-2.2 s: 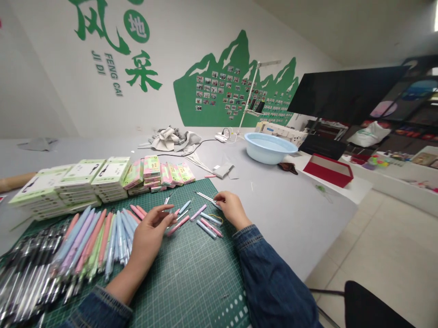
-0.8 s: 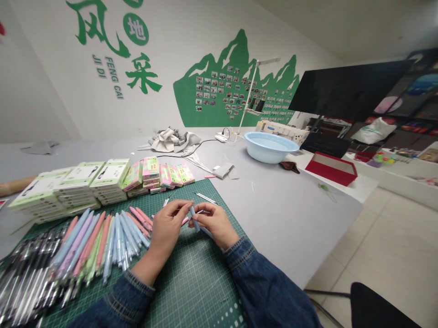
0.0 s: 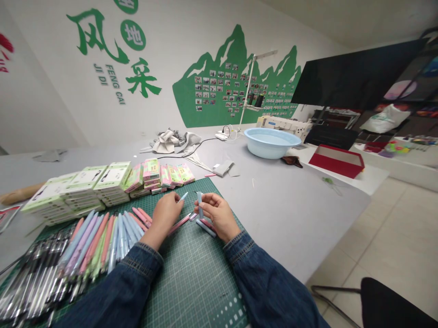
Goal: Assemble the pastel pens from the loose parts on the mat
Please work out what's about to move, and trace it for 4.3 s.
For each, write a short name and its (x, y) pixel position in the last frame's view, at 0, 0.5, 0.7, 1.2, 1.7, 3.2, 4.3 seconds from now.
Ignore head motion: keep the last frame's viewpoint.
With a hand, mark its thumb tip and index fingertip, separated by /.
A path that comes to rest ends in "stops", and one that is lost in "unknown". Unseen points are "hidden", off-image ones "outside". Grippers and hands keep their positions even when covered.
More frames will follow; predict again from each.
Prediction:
light blue pen barrel with clip: (200, 204) (204, 203) (206, 201) (203, 202) (198, 206) (205, 207) (223, 194)
light blue tapered pen front section: (183, 197) (184, 209) (184, 210) (183, 214) stops
white pen refill: hidden hidden (187, 209) (182, 188) (188, 189) (200, 188) (224, 175)
left hand: (182, 200)/(180, 202) (182, 210)/(180, 213) (184, 210)/(185, 212) (187, 194)/(186, 195) (183, 179)/(183, 176) (158, 204)/(158, 205) (141, 225)/(145, 225)
right hand: (202, 204)/(202, 199) (203, 201)/(202, 196) (206, 200)/(205, 194) (204, 202)/(203, 196) (197, 210)/(197, 201) (205, 199)/(198, 195) (224, 187)/(220, 183)

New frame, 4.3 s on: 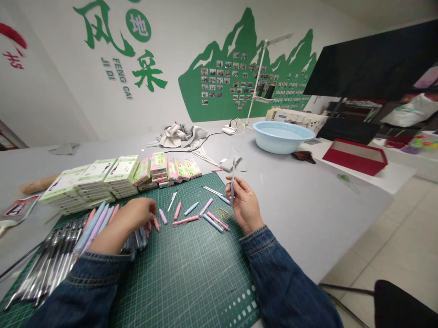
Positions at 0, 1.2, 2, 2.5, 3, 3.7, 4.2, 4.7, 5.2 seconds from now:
light blue pen barrel with clip: (233, 190) (217, 200) (206, 209) (206, 208) (206, 208) (204, 212) (216, 202) (213, 201) (212, 204)
light blue tapered pen front section: (191, 209) (191, 209) (191, 209) (191, 209) (191, 209) (191, 209) (191, 209) (186, 170) (196, 168)
white pen refill: (233, 169) (210, 181) (197, 192) (197, 191) (197, 191) (197, 191) (211, 180) (206, 184) (205, 186)
left hand: (150, 217)/(154, 217) (196, 188)/(195, 183) (189, 179)/(190, 176) (189, 179)/(190, 175) (190, 180)/(190, 176) (197, 184)/(199, 181) (184, 204)/(185, 205) (189, 173)/(189, 172) (199, 172)/(199, 169)
right hand: (234, 182)/(229, 178) (215, 191)/(210, 189) (202, 201)/(197, 200) (203, 201)/(198, 198) (203, 201)/(197, 200) (202, 201)/(195, 203) (216, 191)/(210, 191) (212, 194)/(206, 194) (211, 196)/(204, 195)

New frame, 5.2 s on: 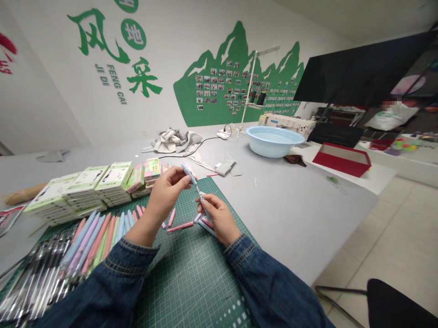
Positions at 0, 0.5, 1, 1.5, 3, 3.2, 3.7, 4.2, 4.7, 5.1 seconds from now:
light blue pen barrel with clip: (206, 210) (207, 213) (205, 218) (202, 220) (202, 223) (201, 217) (199, 224) (194, 210) (191, 209) (186, 233)
light blue tapered pen front section: (189, 175) (198, 190) (196, 195) (191, 196) (191, 197) (190, 196) (188, 199) (176, 196) (175, 197) (177, 206)
left hand: (192, 178)/(192, 175) (198, 194)/(201, 189) (198, 198)/(202, 195) (196, 197)/(199, 192) (194, 196)/(196, 192) (192, 195)/(193, 192) (190, 197)/(191, 193) (174, 192)/(175, 189) (171, 193)/(172, 190) (176, 200)/(181, 198)
right hand: (204, 201)/(198, 201) (203, 201)/(200, 201) (200, 206)/(198, 209) (199, 204)/(195, 212) (199, 205)/(195, 208) (194, 209)/(194, 211) (192, 209)/(191, 216) (202, 202)/(188, 200) (198, 209)/(189, 202) (186, 219)/(178, 228)

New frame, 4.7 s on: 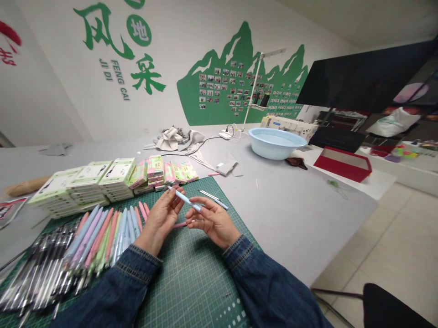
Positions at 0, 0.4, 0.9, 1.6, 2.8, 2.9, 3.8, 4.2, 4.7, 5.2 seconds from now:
light blue pen barrel with clip: (194, 207) (189, 230) (190, 229) (191, 227) (187, 221) (188, 223) (203, 214) (210, 208) (194, 219) (214, 202)
light blue tapered pen front section: (179, 194) (182, 204) (183, 208) (185, 204) (179, 197) (177, 194) (176, 206) (181, 212) stops
white pen refill: hidden hidden hidden hidden hidden hidden (198, 195) (205, 187) (187, 199) (171, 205)
left hand: (174, 191)/(175, 188) (180, 197)/(184, 195) (184, 196)/(182, 199) (185, 201)/(185, 199) (184, 197)/(180, 196) (182, 193)/(179, 192) (181, 206)/(176, 209) (187, 201)/(186, 201) (184, 190)/(186, 190) (177, 191)/(175, 196)
right hand: (202, 208)/(193, 200) (189, 217)/(181, 226) (183, 221)/(184, 222) (184, 223)/(189, 221) (181, 227)/(179, 218) (180, 229)/(177, 215) (198, 210)/(195, 201) (205, 205)/(204, 195) (186, 219)/(184, 208) (209, 201)/(207, 191)

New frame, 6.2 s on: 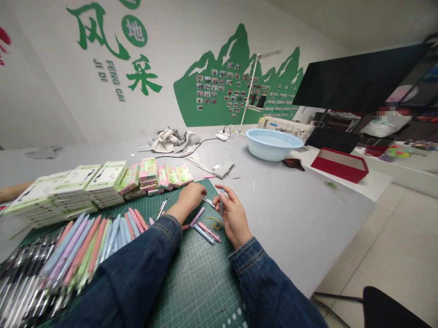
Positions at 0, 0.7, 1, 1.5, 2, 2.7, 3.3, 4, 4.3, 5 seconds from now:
light blue pen barrel with clip: (222, 206) (220, 205) (206, 205) (197, 210) (196, 226) (190, 229) (190, 232) (193, 225) (188, 230) (192, 238)
white pen refill: (207, 200) (195, 203) (180, 187) (189, 194) (187, 204) (185, 208) (174, 210) (177, 206) (182, 214) (182, 218)
left hand: (204, 195)/(206, 196) (189, 203)/(190, 204) (184, 188)/(184, 183) (194, 199)/(195, 197) (191, 195)/(192, 200) (188, 195)/(185, 202) (175, 193)/(174, 198) (178, 195)/(179, 199) (187, 202)/(186, 211) (187, 202)/(185, 210)
right hand: (221, 194)/(217, 187) (220, 194)/(215, 188) (206, 202)/(202, 197) (195, 209)/(191, 210) (194, 211)/(187, 218) (187, 223)/(187, 219) (186, 223)/(189, 215) (187, 223)/(187, 216) (188, 219)/(184, 214) (187, 219)/(183, 219)

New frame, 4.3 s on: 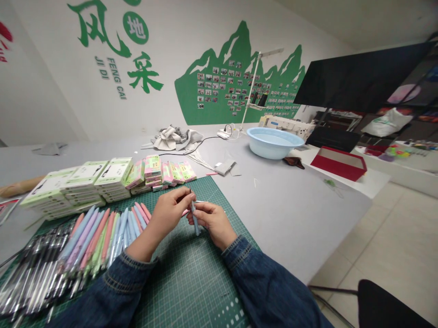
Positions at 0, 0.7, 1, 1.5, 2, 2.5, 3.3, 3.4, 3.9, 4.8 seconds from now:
light blue pen barrel with clip: (195, 221) (198, 228) (199, 225) (198, 220) (186, 201) (186, 201) (185, 199) (186, 199) (186, 201) (191, 211)
white pen refill: (192, 204) (191, 208) (191, 205) (187, 196) (167, 185) (168, 184) (165, 184) (166, 184) (167, 184) (178, 189)
left hand: (194, 196)/(193, 204) (193, 196)/(191, 203) (191, 195)/(191, 201) (194, 200)/(195, 201) (179, 187)/(176, 190) (178, 187)/(177, 189) (176, 186)/(176, 188) (177, 187)/(177, 188) (178, 188)/(178, 190) (186, 193)/(186, 196)
right hand: (195, 211)/(191, 207) (194, 211)/(190, 211) (195, 208)/(191, 209) (199, 204)/(192, 207) (198, 205)/(189, 216) (198, 210)/(197, 216) (201, 205)/(195, 215) (199, 208)/(196, 216) (198, 207)/(198, 215) (194, 207)/(190, 206)

